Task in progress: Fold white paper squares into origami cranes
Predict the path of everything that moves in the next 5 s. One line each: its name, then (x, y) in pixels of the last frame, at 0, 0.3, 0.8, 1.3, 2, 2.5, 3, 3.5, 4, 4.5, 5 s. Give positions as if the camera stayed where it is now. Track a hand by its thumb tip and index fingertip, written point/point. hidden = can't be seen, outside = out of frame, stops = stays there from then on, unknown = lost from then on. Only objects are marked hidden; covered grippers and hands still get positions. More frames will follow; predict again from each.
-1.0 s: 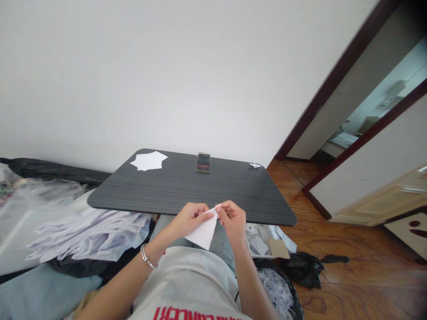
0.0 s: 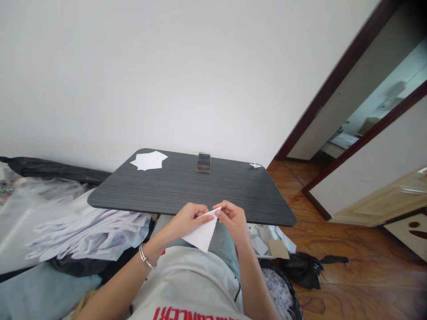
white paper square: (204, 231) (210, 216) (204, 214) (205, 216) (209, 220) (209, 221) (208, 220) (209, 204) (210, 203) (214, 200) (216, 199)
left hand: (215, 216)/(204, 225) (209, 211)/(202, 217) (201, 206)/(199, 197) (209, 212)/(207, 199) (213, 220)/(208, 223) (213, 222)/(207, 224) (212, 220)/(205, 223) (210, 209)/(209, 209) (210, 209)/(208, 212) (203, 212)/(199, 217) (190, 199)/(193, 202)
right hand: (217, 208)/(215, 211) (224, 202)/(223, 209) (215, 213)/(216, 218) (209, 214)/(212, 221) (212, 210)/(214, 213) (216, 207)/(215, 212) (222, 204)/(223, 204) (229, 201)/(230, 204) (225, 203)/(227, 209) (230, 201)/(233, 206) (234, 200)/(236, 205)

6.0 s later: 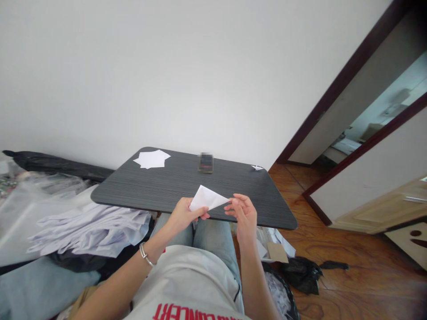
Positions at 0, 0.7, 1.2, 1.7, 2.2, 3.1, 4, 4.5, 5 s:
right hand: (231, 201)/(231, 197) (220, 205)/(220, 211) (229, 202)/(226, 205) (238, 199)/(233, 199) (232, 201)/(228, 203) (228, 202)/(228, 208) (213, 209)/(212, 212) (211, 210)/(211, 220) (214, 207)/(212, 219)

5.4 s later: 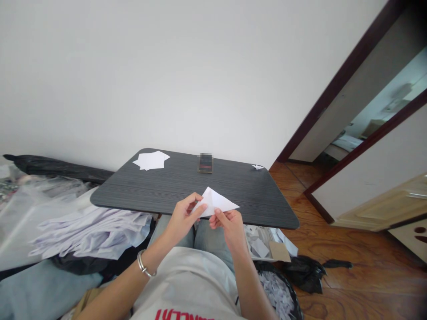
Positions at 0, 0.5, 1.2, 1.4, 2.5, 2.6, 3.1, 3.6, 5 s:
white paper square: (216, 202) (211, 200) (213, 201) (212, 200) (214, 201) (213, 202) (212, 202) (218, 200) (226, 200)
left hand: (208, 205)/(205, 208) (207, 204)/(205, 209) (208, 206)/(206, 211) (208, 204)/(204, 210) (213, 209)/(205, 190) (213, 209)/(203, 186) (212, 209)/(203, 186) (214, 211)/(210, 200) (219, 213)/(216, 224)
right hand: (214, 208)/(211, 218) (211, 212)/(210, 218) (210, 212)/(208, 220) (212, 213)/(209, 219) (222, 205)/(219, 216) (225, 204)/(222, 215) (236, 201)/(229, 211) (218, 207)/(217, 213) (215, 209)/(214, 221)

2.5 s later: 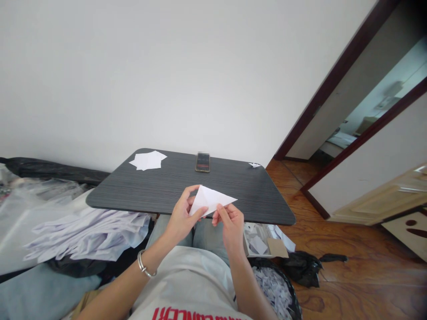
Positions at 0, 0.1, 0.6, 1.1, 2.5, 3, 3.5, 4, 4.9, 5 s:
white paper square: (210, 200) (209, 200) (208, 200) (214, 199) (222, 198) (222, 197) (220, 195) stops
left hand: (209, 208)/(201, 189) (209, 207)/(199, 185) (208, 207)/(199, 185) (210, 210)/(207, 198) (215, 211)/(213, 222) (209, 209)/(211, 222) (208, 208)/(210, 219) (207, 208)/(209, 219) stops
right hand: (218, 203)/(215, 214) (221, 203)/(219, 213) (232, 199)/(225, 209) (214, 205)/(213, 212) (211, 208)/(211, 219) (214, 206)/(214, 219) (229, 199)/(227, 208) (239, 197)/(236, 205) (247, 199)/(235, 202) (224, 203)/(219, 210)

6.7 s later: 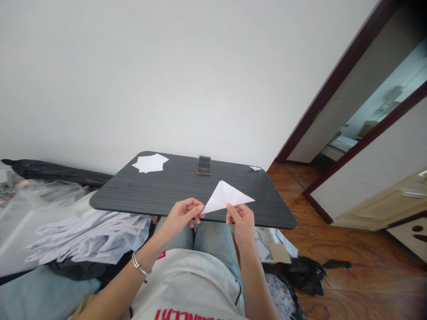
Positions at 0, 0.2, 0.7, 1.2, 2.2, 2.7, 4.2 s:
white paper square: (225, 196) (212, 202) (211, 201) (210, 201) (215, 200) (214, 199) (217, 208)
left hand: (206, 209)/(204, 212) (213, 215)/(211, 220) (214, 213)/(212, 220) (213, 214)/(212, 220) (211, 216)/(209, 220) (210, 211)/(208, 217) (206, 208)/(211, 222)
right hand: (227, 204)/(228, 213) (214, 209)/(215, 216) (223, 206)/(224, 215) (241, 200)/(238, 202) (218, 207)/(219, 217) (217, 207)/(217, 214) (238, 201)/(234, 206)

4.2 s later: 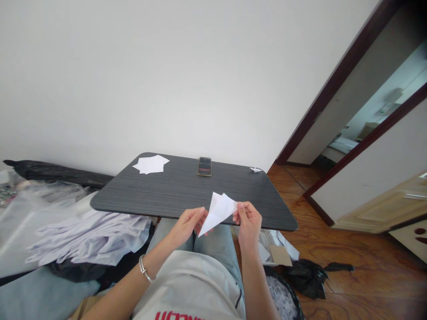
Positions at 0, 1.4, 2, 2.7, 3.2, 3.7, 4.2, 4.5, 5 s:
white paper square: (218, 210) (213, 211) (210, 210) (211, 212) (210, 214) (208, 214) (208, 219) (211, 210) (212, 209)
left hand: (208, 209)/(212, 224) (206, 206)/(216, 228) (212, 217)/(211, 222) (205, 210)/(205, 215) (208, 210)/(208, 212) (207, 212)/(206, 211) (205, 216)/(203, 223) (192, 200)/(198, 197) (202, 211)/(203, 202)
right hand: (239, 202)/(235, 207) (235, 204)/(233, 207) (237, 202)/(233, 200) (217, 211)/(213, 207) (217, 212)/(213, 207) (218, 211)/(216, 212) (225, 206)/(219, 201) (225, 208)/(225, 202) (223, 211)/(224, 199)

